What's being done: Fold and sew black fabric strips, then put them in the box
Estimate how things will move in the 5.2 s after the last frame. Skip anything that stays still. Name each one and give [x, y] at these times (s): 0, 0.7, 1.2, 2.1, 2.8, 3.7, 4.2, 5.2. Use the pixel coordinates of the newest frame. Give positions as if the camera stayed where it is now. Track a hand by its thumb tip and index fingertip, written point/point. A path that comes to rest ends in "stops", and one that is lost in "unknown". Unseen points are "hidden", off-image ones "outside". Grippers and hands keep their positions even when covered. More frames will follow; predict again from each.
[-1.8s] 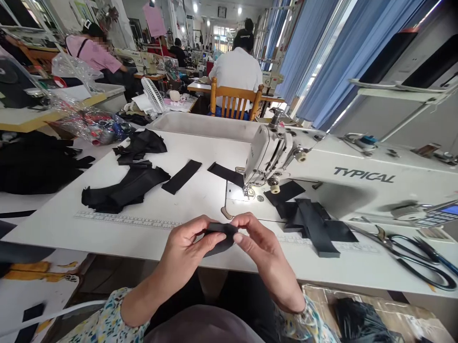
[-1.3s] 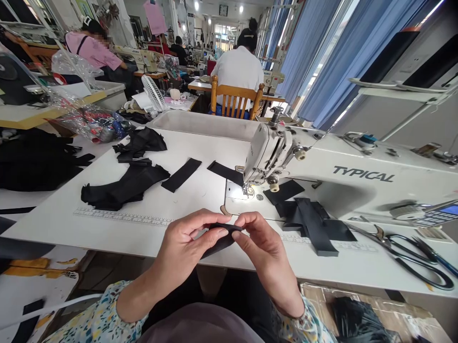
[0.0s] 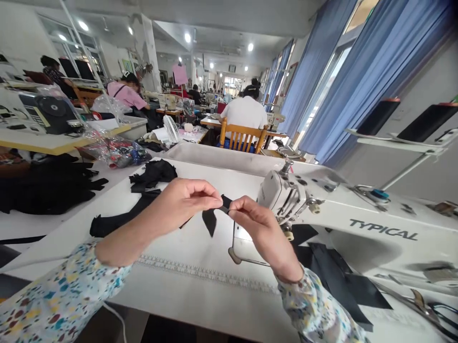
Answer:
black fabric strip: [215, 212] [226, 263] [226, 260] stops
left hand: [219, 202]/[221, 207] [216, 290]/[222, 304] [218, 285]/[220, 299] [217, 285]/[215, 300] [216, 285]/[215, 298] [217, 282]/[232, 303] [215, 287]/[226, 306] [212, 288]/[213, 316]
right hand: [234, 210]/[233, 217] [240, 296]/[237, 306] [242, 292]/[239, 305] [242, 291]/[242, 300] [242, 291]/[243, 301] [244, 291]/[240, 293] stops

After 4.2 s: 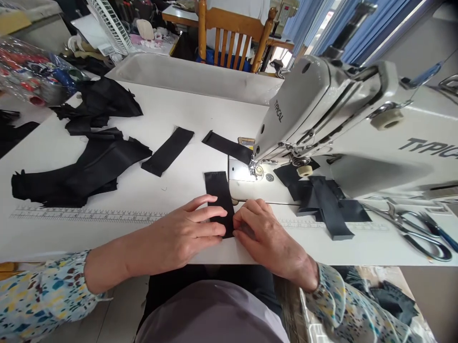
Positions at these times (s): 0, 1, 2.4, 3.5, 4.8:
left hand: [211, 234]/[224, 247] [207, 237]/[211, 261] [213, 237]/[219, 238] [214, 237]/[219, 247] [212, 236]/[225, 231]

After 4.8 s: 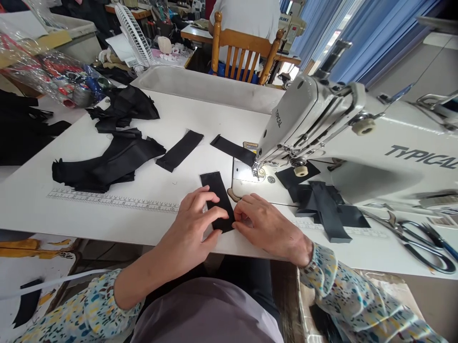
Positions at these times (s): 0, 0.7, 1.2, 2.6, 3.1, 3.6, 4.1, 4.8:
black fabric strip: [218, 199] [216, 201] [215, 198] [215, 182] [219, 179] [217, 177] [219, 172] [219, 171]
left hand: [215, 226]/[227, 222] [212, 228]/[222, 239] [223, 226]/[222, 237] [253, 196]/[253, 206] [255, 197]/[255, 206] [259, 183]/[255, 193] [256, 180]/[258, 188] [255, 183]/[257, 192]
right hand: [242, 220]/[240, 224] [240, 221]/[240, 223] [242, 221]/[241, 224] [266, 209]/[255, 197] [269, 206]/[256, 200] [267, 190]/[255, 180] [267, 188]/[256, 176] [268, 191]/[256, 181]

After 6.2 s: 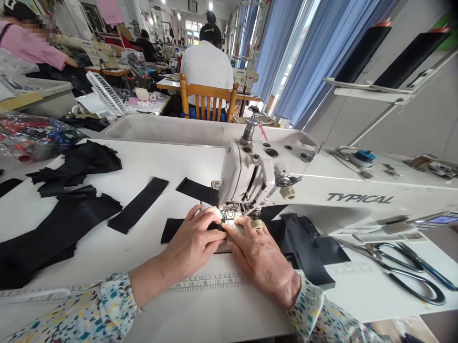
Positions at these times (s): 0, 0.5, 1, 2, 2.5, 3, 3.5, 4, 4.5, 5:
left hand: [222, 232]/[223, 244] [222, 229]/[226, 238] [221, 228]/[225, 238] [221, 229]/[223, 240] [219, 236]/[223, 242] [216, 237]/[222, 241] [213, 236]/[224, 239] [211, 238]/[222, 244] [214, 235]/[225, 237] [213, 229]/[224, 233]
right hand: [233, 240]/[223, 224] [234, 237]/[223, 221] [233, 237]/[223, 220] [234, 237]/[224, 225] [237, 243]/[224, 230] [236, 245]/[224, 233] [236, 245]/[224, 239] [236, 244]/[222, 235] [234, 250]/[222, 234] [234, 252]/[224, 234]

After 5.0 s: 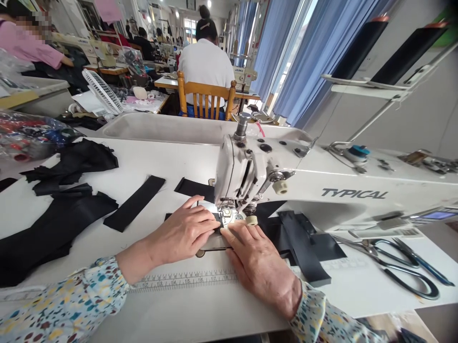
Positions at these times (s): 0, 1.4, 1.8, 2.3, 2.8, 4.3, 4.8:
black fabric strip: [179, 219] [191, 224] [190, 222] [190, 222] [190, 220] [179, 213] [179, 213]
right hand: [230, 249]/[220, 232] [233, 248]/[220, 233] [233, 249]/[220, 232] [233, 248]/[220, 231] [235, 248]/[220, 231] [231, 240]/[220, 227] [233, 238]/[220, 226]

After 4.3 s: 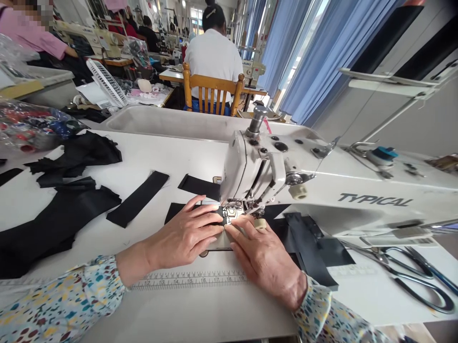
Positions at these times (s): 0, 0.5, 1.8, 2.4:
left hand: [214, 233]/[227, 231] [214, 235]/[225, 232] [216, 226]/[225, 226] [217, 223]/[225, 222]

